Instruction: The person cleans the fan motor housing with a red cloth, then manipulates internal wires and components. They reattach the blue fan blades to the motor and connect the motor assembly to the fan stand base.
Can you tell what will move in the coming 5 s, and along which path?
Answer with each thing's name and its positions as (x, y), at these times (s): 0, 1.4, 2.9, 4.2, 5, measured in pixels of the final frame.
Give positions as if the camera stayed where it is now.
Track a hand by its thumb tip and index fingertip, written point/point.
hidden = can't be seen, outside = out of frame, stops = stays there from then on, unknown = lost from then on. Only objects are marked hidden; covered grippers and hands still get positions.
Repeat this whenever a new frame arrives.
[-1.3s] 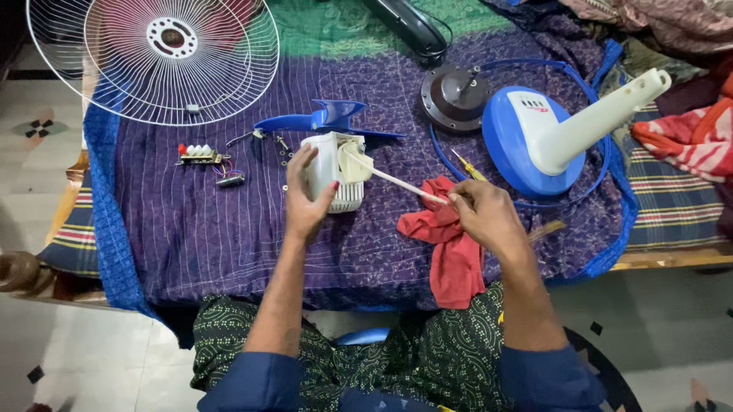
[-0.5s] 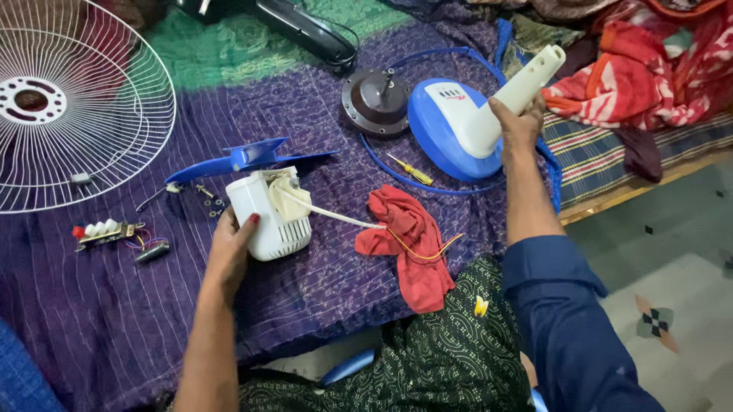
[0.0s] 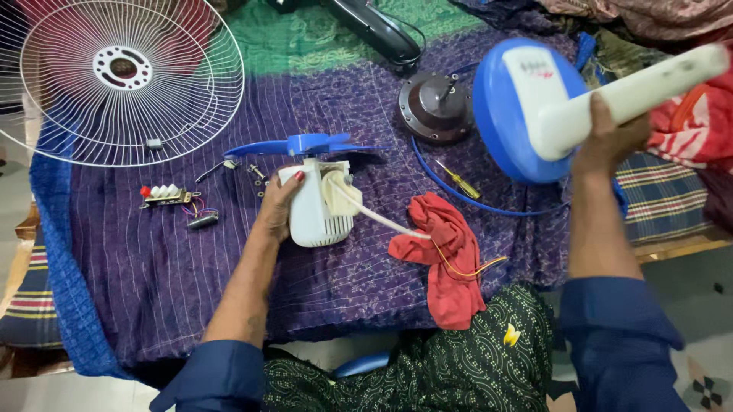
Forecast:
white fan motor with blue blades: (318, 200) (259, 100) (291, 121) stops
blue and white fan stand base: (559, 120) (362, 160) stops
long metal bolt: (257, 173) (257, 173) (257, 173) (269, 176) (350, 238)
left hand: (304, 174)/(308, 164) (247, 61)/(226, 62) (256, 163)/(261, 154) (262, 174)/(265, 170) (339, 236)/(336, 228)
right hand: (593, 94)/(625, 83) (413, 203)/(421, 172) (393, 213)/(389, 206) (383, 221)/(381, 215) (358, 245)/(360, 228)

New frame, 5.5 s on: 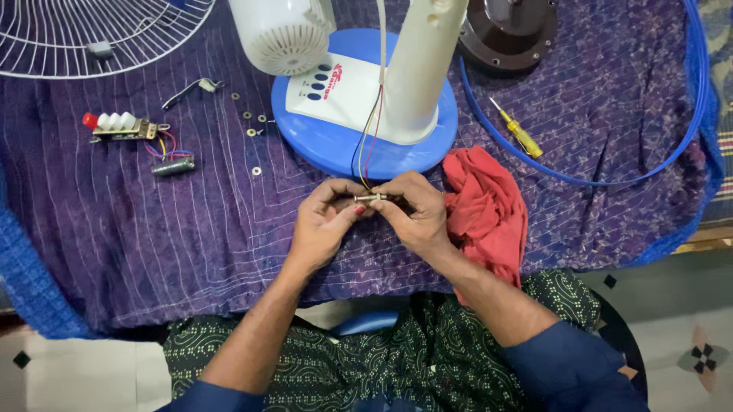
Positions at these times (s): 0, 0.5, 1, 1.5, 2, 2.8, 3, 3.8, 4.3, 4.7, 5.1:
long metal bolt: (369, 198) (371, 197) (371, 197) (373, 197) (372, 199) (375, 197) (375, 197) (375, 202) (351, 190) (317, 163) (304, 163)
left hand: (358, 204)/(359, 190) (356, 200)/(361, 191) (358, 203)/(363, 195) (358, 202)/(363, 195) (359, 201)/(363, 196) (360, 201)/(364, 194) (362, 200)/(366, 194) (362, 191)/(362, 210) (334, 181)/(340, 184) (311, 169)/(312, 156) (302, 158)/(299, 149)
right hand: (376, 204)/(378, 193) (383, 207)/(382, 189) (385, 204)/(386, 184) (384, 211)/(391, 178) (385, 203)/(388, 176) (391, 204)/(391, 176) (390, 201)/(394, 176) (387, 207)/(389, 198) (358, 196)/(359, 185) (333, 168)/(333, 163) (322, 168)/(322, 160)

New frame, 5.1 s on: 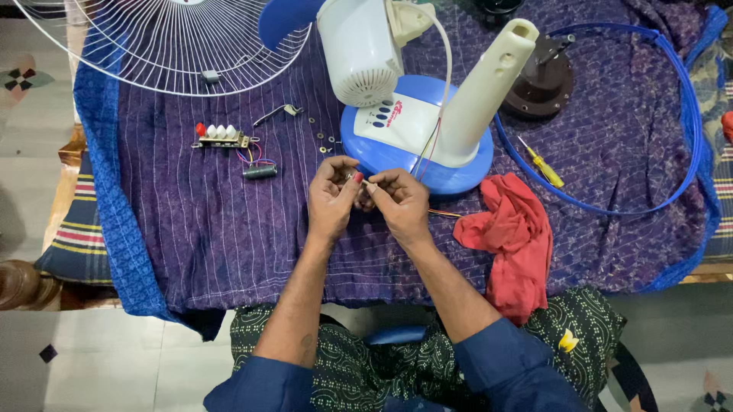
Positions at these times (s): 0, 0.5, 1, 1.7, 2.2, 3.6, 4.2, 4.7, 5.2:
white fan motor with blue blades: (360, 48) (360, 48) (360, 48) (353, 43) (350, 45) (334, 143) (372, 181) (376, 180) (421, 0)
long metal bolt: (359, 181) (300, 168) (293, 150) (316, 154) (317, 155) hidden hidden hidden (338, 182)
small metal nut: hidden (346, 188) (333, 176) (319, 177) stops
left hand: (357, 177)/(355, 170) (284, 153)/(293, 161) (291, 151)/(289, 142) (310, 168)/(315, 153) (320, 162)/(316, 154) (272, 175)/(316, 122) (348, 211)/(324, 137) (346, 211)/(331, 133) outside
right hand: (373, 186)/(373, 180) (347, 188)/(346, 180) (335, 182)/(333, 168) (375, 61)/(415, 46) (359, 27)/(370, 33) (366, 185)/(376, 106) (484, 171)/(513, 121) (498, 142)/(518, 109) (553, 27)/outside

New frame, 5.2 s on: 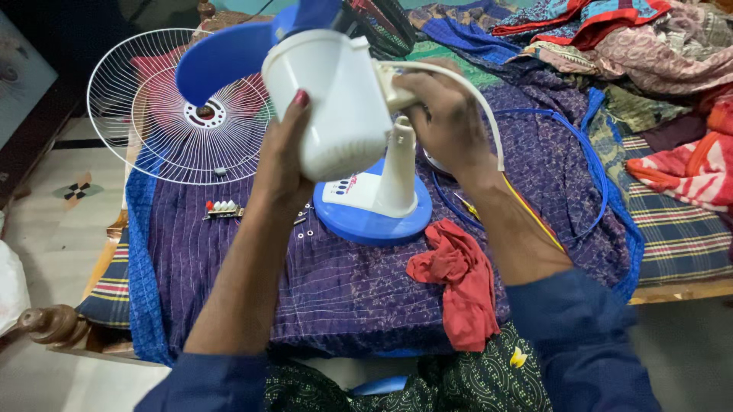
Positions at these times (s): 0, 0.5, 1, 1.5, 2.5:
white fan motor with blue blades: (328, 101) (352, 59) (397, 46) (440, 42) (436, 57)
left hand: (299, 98)/(315, 93) (358, 44)/(351, 47) (416, 30)/(348, 8) (451, 68)/outside (406, 124)/(390, 101)
right hand: (408, 108)/(401, 81) (377, 110)/(395, 19) (389, 108)/(400, 63) (418, 111)/(420, 59) (439, 130)/(429, 84)

